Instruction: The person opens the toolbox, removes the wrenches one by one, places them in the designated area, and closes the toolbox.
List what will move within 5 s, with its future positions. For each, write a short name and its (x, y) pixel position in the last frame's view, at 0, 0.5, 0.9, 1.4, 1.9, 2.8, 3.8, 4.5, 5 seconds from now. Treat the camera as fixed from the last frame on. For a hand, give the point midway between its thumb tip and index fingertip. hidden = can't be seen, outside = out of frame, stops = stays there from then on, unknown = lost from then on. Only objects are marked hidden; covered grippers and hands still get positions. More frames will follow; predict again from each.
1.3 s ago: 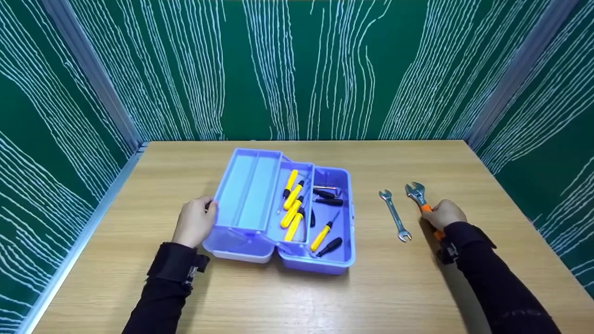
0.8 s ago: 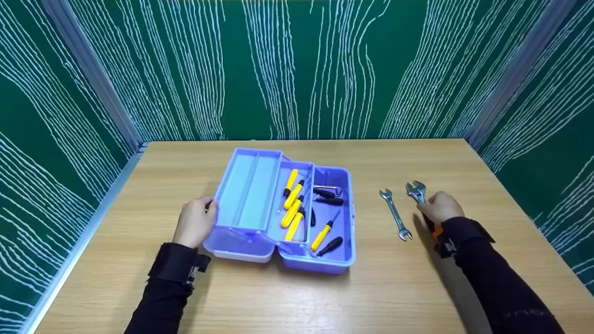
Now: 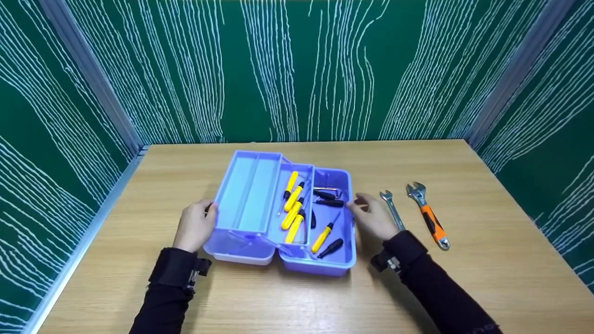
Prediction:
purple toolbox with white lid: (282, 213) (282, 213) (281, 214) (281, 213) (282, 212) (291, 209) (312, 208) (319, 212) (319, 213)
left hand: (230, 202) (221, 199) (230, 219) (230, 221) (228, 216) (244, 184) (324, 195) (367, 223) (369, 228)
right hand: (365, 196) (360, 206) (359, 205) (359, 204) (360, 205) (359, 205) (364, 205) (364, 205) (367, 210)

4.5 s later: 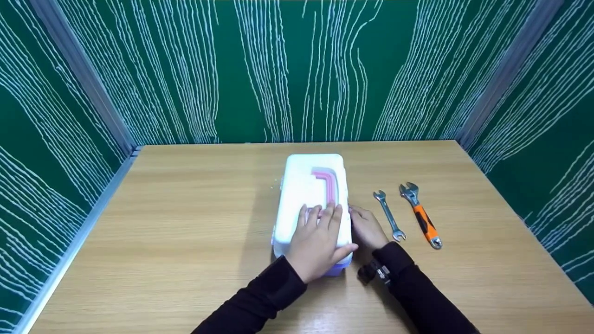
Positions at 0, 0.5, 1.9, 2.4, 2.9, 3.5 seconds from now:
right hand: (358, 205) (360, 209) (371, 202) (362, 199) (359, 205) (360, 206)

